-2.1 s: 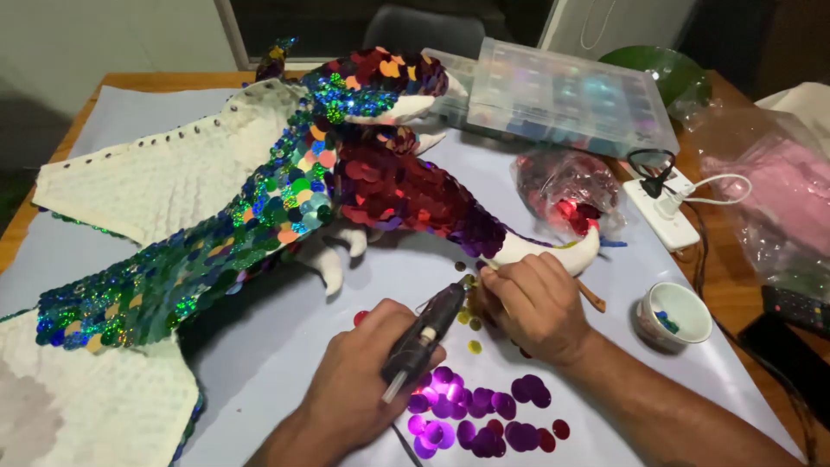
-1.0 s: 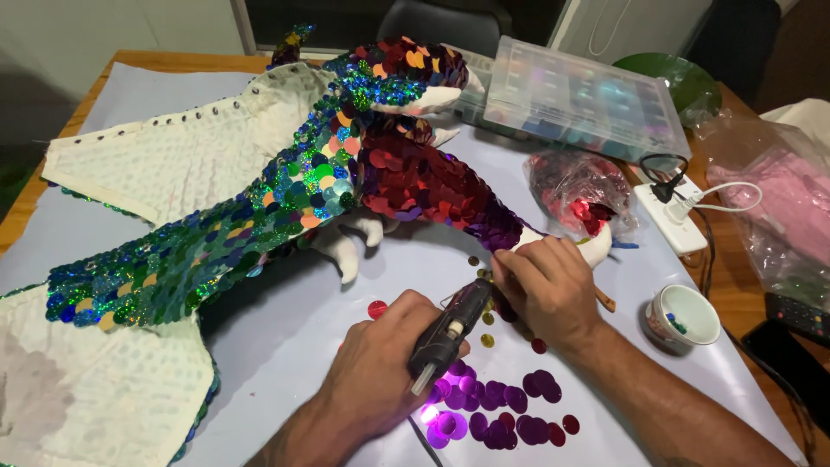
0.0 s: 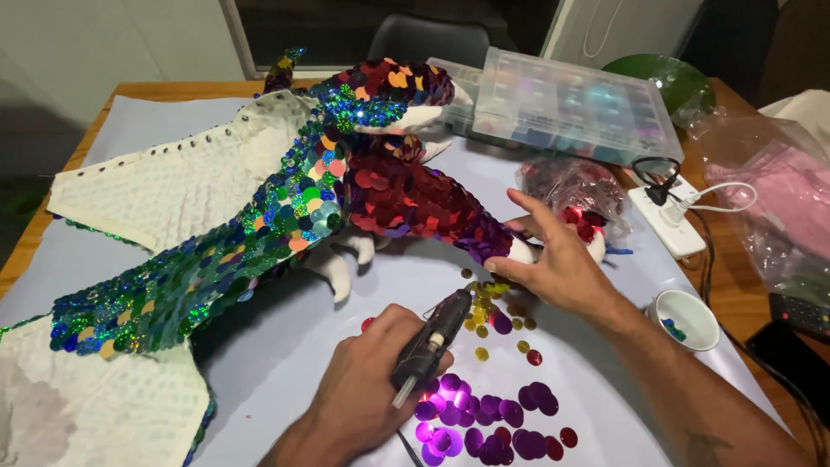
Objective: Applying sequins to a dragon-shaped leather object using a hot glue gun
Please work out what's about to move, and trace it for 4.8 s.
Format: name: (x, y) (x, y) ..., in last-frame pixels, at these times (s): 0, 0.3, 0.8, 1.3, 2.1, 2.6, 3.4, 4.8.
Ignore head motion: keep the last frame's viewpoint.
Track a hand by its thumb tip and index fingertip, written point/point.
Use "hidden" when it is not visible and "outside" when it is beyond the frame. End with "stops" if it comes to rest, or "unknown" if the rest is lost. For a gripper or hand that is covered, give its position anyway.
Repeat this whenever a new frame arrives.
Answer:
right hand: (488, 265)/(508, 195) (488, 266)/(509, 194) (490, 266)/(510, 193) (494, 262)/(508, 194) (493, 288)/(517, 194) (488, 270)/(517, 198) (457, 272)/(506, 196) (504, 295)/(517, 212)

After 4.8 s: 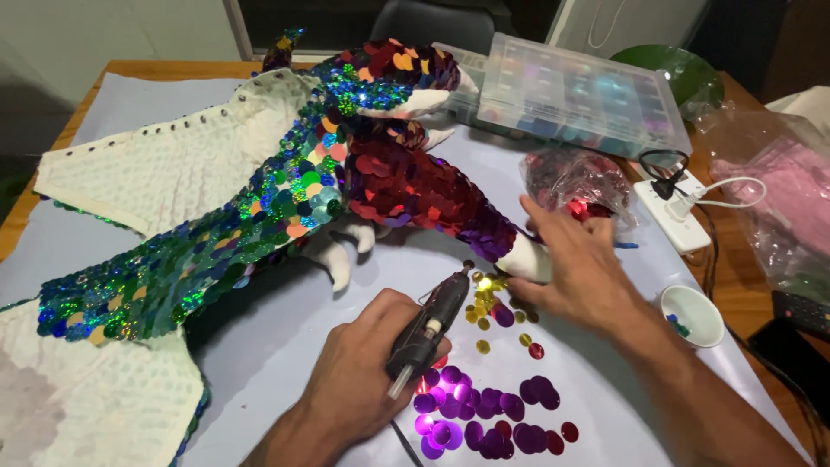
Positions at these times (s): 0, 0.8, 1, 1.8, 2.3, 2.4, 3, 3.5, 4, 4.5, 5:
sequin-covered dragon-shaped piece: (293, 195) (271, 204) (274, 196) (292, 196) (315, 177) (315, 177) (303, 160) (190, 135) (123, 102) (118, 92) (114, 93)
black hot glue gun: (431, 324) (423, 378) (415, 368) (451, 357) (732, 388) (767, 370) (759, 327) (542, 70) outside outside outside
left hand: (447, 349)/(427, 333) (444, 354)/(430, 341) (445, 360)/(431, 338) (428, 361)/(433, 336) (575, 405)/(568, 313) (539, 416)/(598, 312) (459, 156)/(478, 87) outside outside outside outside
right hand: (506, 287)/(522, 202) (551, 231)/(533, 141) (537, 260)/(522, 186) (497, 265)/(514, 199) (516, 392)/(503, 362) (570, 369)/(571, 315) (581, 348)/(580, 312) (471, 222)/(477, 177) (379, 80)/(355, 80) (376, 73)/(357, 83) (359, 83)/(369, 66)

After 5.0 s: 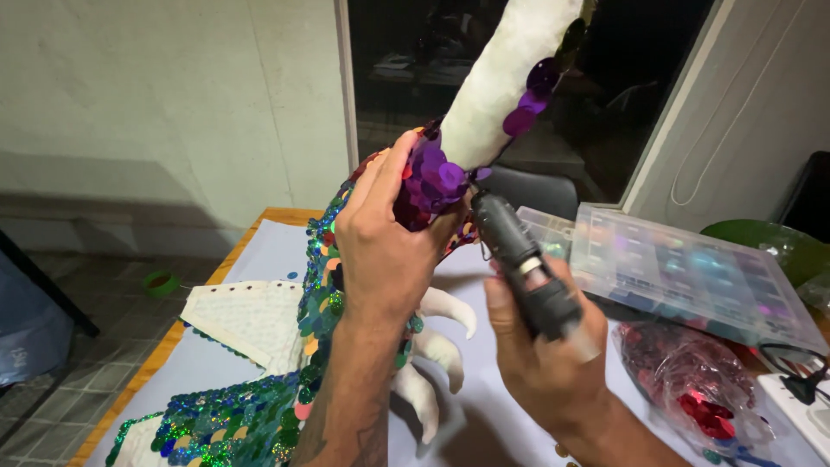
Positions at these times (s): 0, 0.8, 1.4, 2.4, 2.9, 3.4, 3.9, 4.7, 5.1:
sequin-covered dragon-shaped piece: (327, 304) (352, 350) (348, 358) (330, 307) (326, 308) (331, 307) stops
black hot glue gun: (523, 262) outside stops
left hand: (463, 198)/(417, 131) (475, 190)/(421, 138) (484, 191)/(434, 153) (457, 191)/(411, 127) (460, 193)/(412, 129) (469, 197)/(418, 131) (466, 200)/(423, 133) (468, 198)/(423, 133) (473, 196)/(424, 135)
right hand: (495, 288)/(504, 273) outside/(563, 456) outside (481, 194)/(479, 190) (472, 185)/(479, 187) (482, 190)/(483, 198) (471, 194)/(484, 198) (479, 204)/(487, 206) (479, 200)/(486, 208)

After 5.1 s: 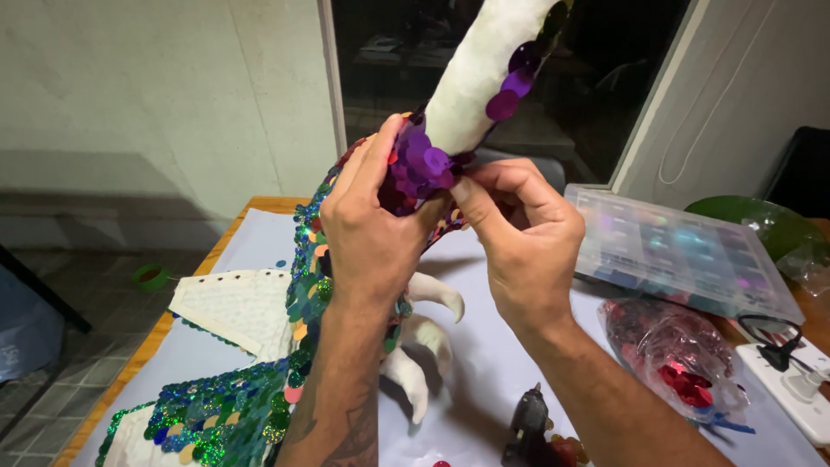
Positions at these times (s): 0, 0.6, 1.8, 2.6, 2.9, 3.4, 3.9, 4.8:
sequin-covered dragon-shaped piece: (318, 294) (318, 294) (320, 296) (324, 321) (331, 328) (321, 316) (307, 306) (302, 304)
black hot glue gun: (530, 431) (530, 431) (530, 431) (530, 431) (530, 431) (598, 401) (613, 212) (568, 179)
left hand: (454, 179)/(402, 117) (448, 183)/(400, 117) (451, 183)/(402, 118) (455, 181)/(398, 116) (451, 181)/(394, 121) (450, 178)/(385, 120) (443, 174)/(377, 115) (439, 173)/(374, 112)
right hand: (459, 183)/(466, 190) (453, 199)/(467, 191) (472, 226)/(479, 224) unknown

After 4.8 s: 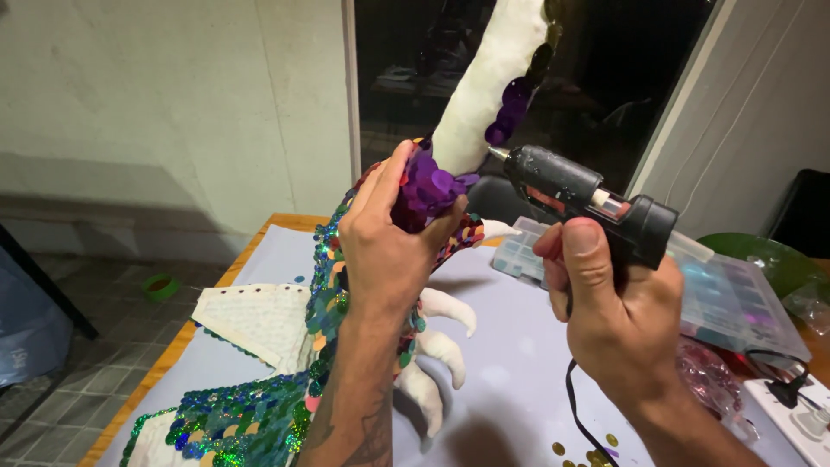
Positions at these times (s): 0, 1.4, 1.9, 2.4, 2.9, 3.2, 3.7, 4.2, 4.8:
sequin-covered dragon-shaped piece: (333, 309) (374, 326) (418, 340) (417, 355) (393, 348) (393, 352) (394, 353) (390, 346) (387, 342)
black hot glue gun: (584, 205) outside outside outside stops
left hand: (463, 196)/(408, 140) (533, 263)/(517, 195) (565, 356)/(602, 343) (573, 368)/(594, 349) (556, 363)/(583, 348) (556, 362)/(577, 347) (552, 362)/(576, 349) (542, 364)/(573, 315) (545, 378)/(574, 323)
right hand: (580, 222)/(542, 251) outside/(658, 454) outside outside outside outside outside outside outside

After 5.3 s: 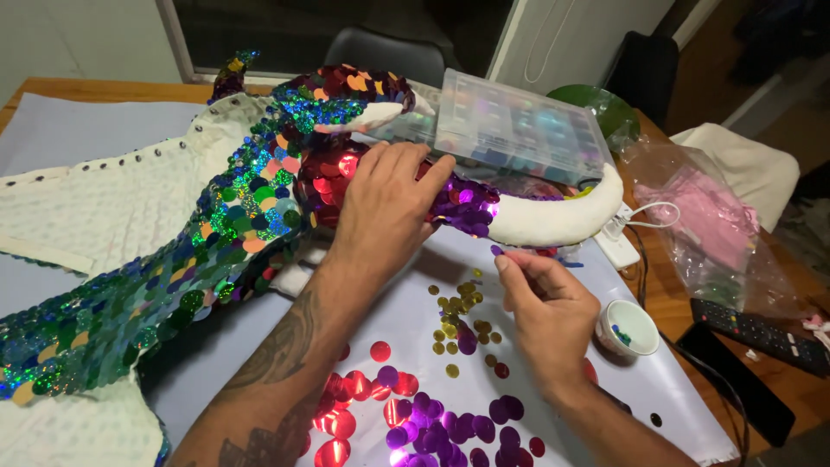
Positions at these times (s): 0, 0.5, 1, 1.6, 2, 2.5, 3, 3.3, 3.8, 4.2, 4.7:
round purple sequin: (497, 250) (495, 275) (499, 253) (490, 245) (495, 238) hidden hidden hidden hidden hidden hidden
right hand: (501, 262)/(502, 256) (495, 282)/(497, 270) (505, 266)/(505, 253) (491, 254)/(516, 263) (507, 246)/(519, 277) (496, 245)/(527, 288) (502, 244)/(532, 298) (492, 271)/(532, 304) (474, 393)/(449, 383) (460, 436)/(450, 412) (461, 433)/(471, 431)

